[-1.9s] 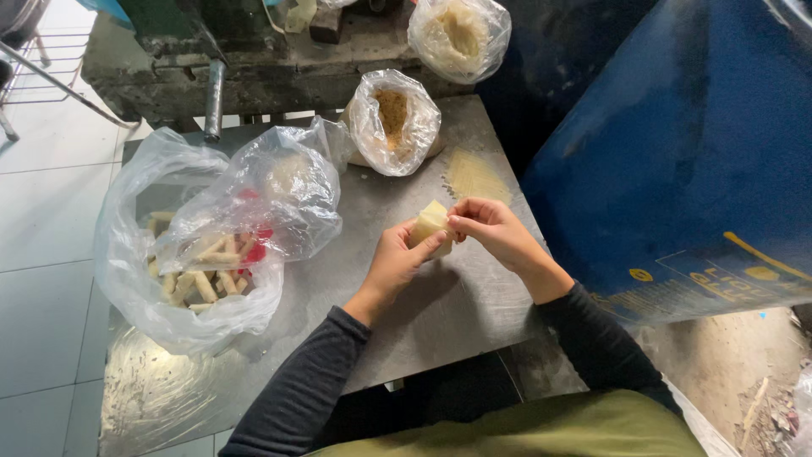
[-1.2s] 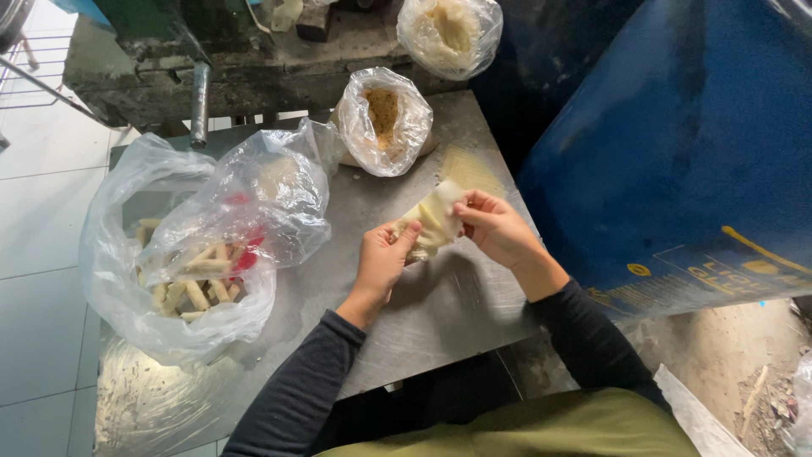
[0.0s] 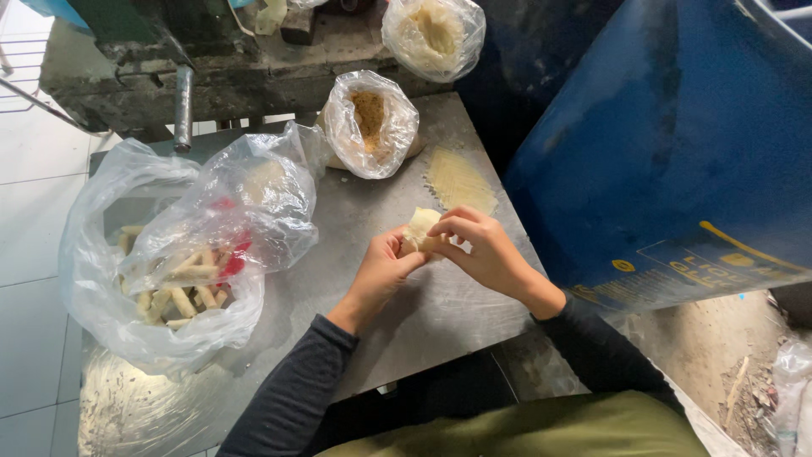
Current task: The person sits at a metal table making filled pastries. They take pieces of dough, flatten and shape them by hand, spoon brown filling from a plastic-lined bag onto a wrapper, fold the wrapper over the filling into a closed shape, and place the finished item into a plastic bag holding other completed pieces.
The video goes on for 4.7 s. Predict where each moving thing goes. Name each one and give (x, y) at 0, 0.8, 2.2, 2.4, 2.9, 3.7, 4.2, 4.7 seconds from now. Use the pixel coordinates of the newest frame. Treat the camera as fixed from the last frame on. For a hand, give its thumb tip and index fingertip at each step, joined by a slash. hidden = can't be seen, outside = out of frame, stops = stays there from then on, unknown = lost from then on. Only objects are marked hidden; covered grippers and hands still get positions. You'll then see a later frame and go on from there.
stack of pale dough wrappers: (422, 230) (418, 239) (408, 233) (411, 232) (416, 234) (429, 247) (413, 233) (413, 236)
folded dough wrapper scrap: hidden hidden hidden hidden hidden (427, 227) (471, 210) (493, 185)
left hand: (428, 254)/(437, 232) (415, 241)/(426, 223) (395, 222)/(406, 219) (398, 223)/(409, 220) (403, 226)/(416, 224) (424, 243)/(436, 238) (405, 230)/(415, 222) (404, 228)/(416, 224)
right hand: (434, 247)/(433, 235) (444, 222)/(439, 218) (479, 224)/(471, 223) (474, 231)/(470, 224) (469, 201)/(468, 196) (435, 235)/(439, 228) (488, 214)/(478, 207) (503, 204)/(497, 196)

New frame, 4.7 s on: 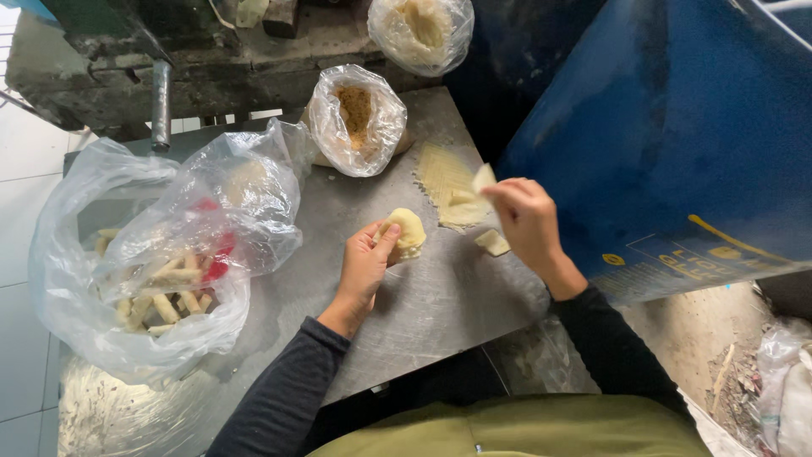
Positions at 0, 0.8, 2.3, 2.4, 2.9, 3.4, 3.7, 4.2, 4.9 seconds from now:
stack of pale dough wrappers: (403, 234) (405, 234) (406, 228) (407, 229) (415, 219) (416, 228) (418, 234) (414, 233) (403, 231)
folded dough wrapper scrap: (483, 180) (454, 224) (410, 67) hidden hidden hidden hidden hidden hidden
thin square dough wrapper: hidden hidden hidden hidden hidden hidden hidden (440, 219) (462, 225)
left hand: (395, 225)/(407, 221) (397, 227)/(408, 220) (398, 221)/(411, 217) (400, 222)/(412, 219) (420, 240)/(428, 208) (411, 234)/(421, 215) (432, 244)/(432, 223) (411, 228)/(415, 214) (396, 229)/(400, 217)
right hand: (494, 199)/(487, 192) (445, 225)/(450, 219) (431, 67)/(438, 66) outside (423, 233)/(420, 216) (487, 187)/(479, 184) (441, 230)/(433, 231) (461, 204)/(451, 204) (476, 236)/(468, 231)

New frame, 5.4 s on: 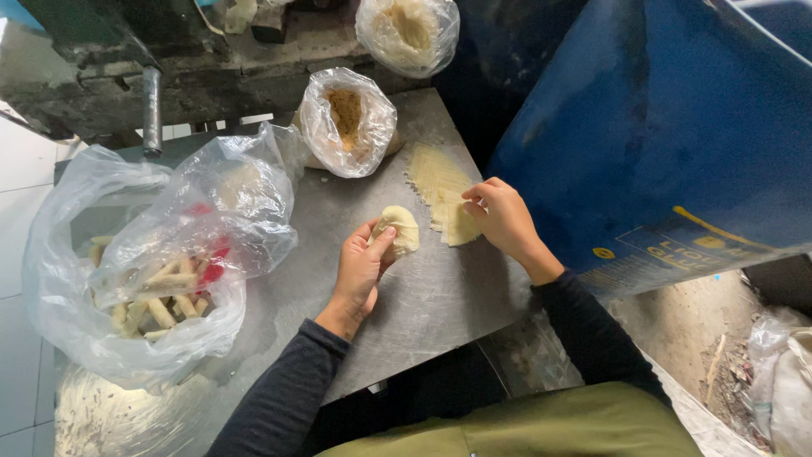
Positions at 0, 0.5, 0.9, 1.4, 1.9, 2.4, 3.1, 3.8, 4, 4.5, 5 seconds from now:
stack of pale dough wrappers: (398, 230) (399, 229) (403, 232) (415, 238) (417, 231) (418, 244) (411, 239) (422, 239) (421, 240) stops
thin torn dough wrapper: hidden hidden hidden (426, 189) (313, 214) stops
thin square dough wrapper: hidden hidden hidden hidden hidden (446, 214) (465, 222) hidden hidden hidden hidden
left hand: (390, 229)/(394, 218) (393, 228)/(397, 216) (396, 231)/(402, 218) (407, 234)/(420, 221) (419, 250)/(432, 217) (416, 244)/(424, 227) (406, 242)/(414, 227) (425, 263)/(435, 218) (427, 254)/(434, 226) (425, 255)/(429, 223) (411, 241)/(420, 230)
right hand: (467, 204)/(467, 198) (470, 200)/(470, 198) (453, 202)/(459, 189) (423, 195)/(421, 186) (430, 232)/(428, 226) (467, 198)/(458, 197) (483, 236)/(471, 233) (429, 252)/(431, 246) (436, 245)/(434, 245) (435, 240)/(431, 241) (470, 208)/(464, 208)

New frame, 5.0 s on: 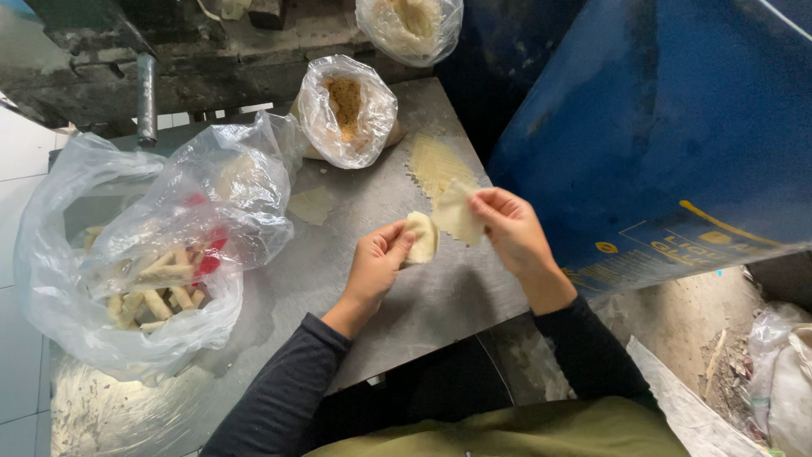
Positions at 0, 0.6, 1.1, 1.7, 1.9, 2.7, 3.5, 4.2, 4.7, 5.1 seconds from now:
stack of pale dough wrappers: (419, 237) (409, 231) (417, 230) (433, 235) (433, 247) (418, 237) (466, 219) (469, 234) hidden hidden
thin square dough wrapper: (458, 212) (469, 228) (469, 227) hidden hidden hidden hidden hidden hidden hidden
thin square dough wrapper: hidden hidden hidden hidden (452, 218) (472, 228) hidden hidden hidden hidden
left hand: (412, 234)/(421, 223) (400, 230)/(411, 215) (404, 230)/(418, 214) (429, 254)/(437, 215) (429, 252)/(435, 225) (413, 241)/(421, 220) (453, 226)/(447, 209) (464, 241)/(449, 224) (464, 229)/(451, 212) (457, 223)/(436, 190)
right hand: (472, 201)/(465, 201) (482, 236)/(477, 236) (473, 246)/(470, 236) (453, 236)/(445, 232) (472, 211)/(462, 212) (480, 242)/(468, 237) (478, 205)/(478, 204) (480, 217)/(479, 208) (486, 109)/(459, 81) (420, 34)/(397, 12)

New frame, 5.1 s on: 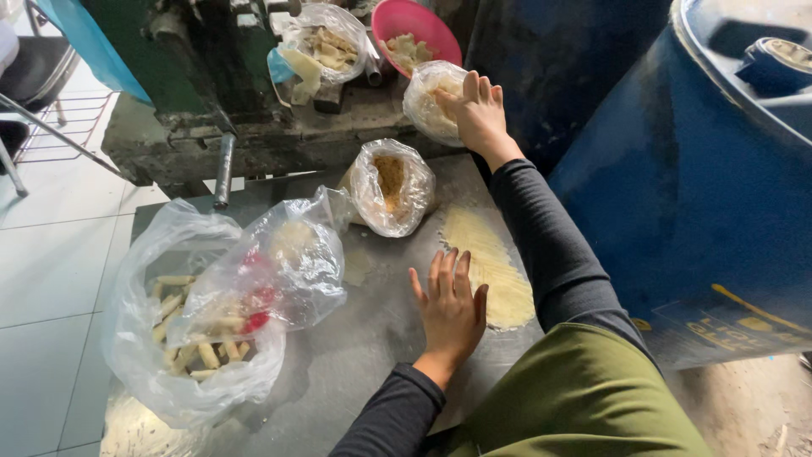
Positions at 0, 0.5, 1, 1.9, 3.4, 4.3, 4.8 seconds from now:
plastic bag of pale paste: (438, 102) (447, 109) (453, 102) (397, 93) stops
left hand: (485, 286)/(466, 253) (486, 292)/(469, 257) (490, 296)/(473, 258) (501, 308)/(484, 263) (498, 302)/(482, 262) (502, 310)/(460, 258) (503, 294)/(454, 240)
right hand: (455, 112)/(435, 95) (455, 117)/(446, 110) (461, 114)/(451, 103) (419, 110)/(403, 77) (422, 114)/(401, 98) (527, 206)/(503, 197) (518, 285)/(490, 278)

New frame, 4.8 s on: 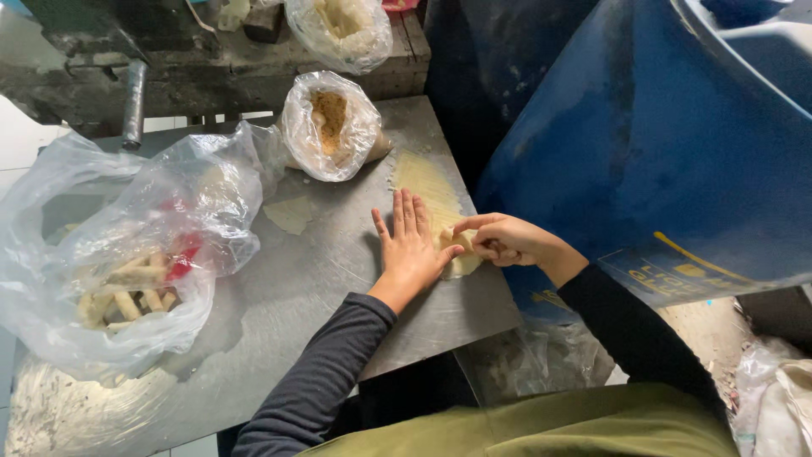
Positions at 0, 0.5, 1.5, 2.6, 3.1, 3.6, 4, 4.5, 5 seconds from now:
left hand: (463, 248)/(415, 192) (464, 251)/(412, 197) (468, 262)/(409, 207) (470, 262)/(412, 205) (469, 262)/(413, 206) (468, 276)/(412, 218) (470, 282)/(419, 223) (477, 275)/(417, 217) (474, 269)/(412, 209)
right hand: (477, 238)/(451, 232) (500, 229)/(448, 216) (461, 193)/(418, 203) (462, 184)/(423, 171) (455, 174)/(423, 162) (395, 40)/outside (394, 40)/(390, 16) (470, 193)/(433, 176) (477, 197)/(441, 186)

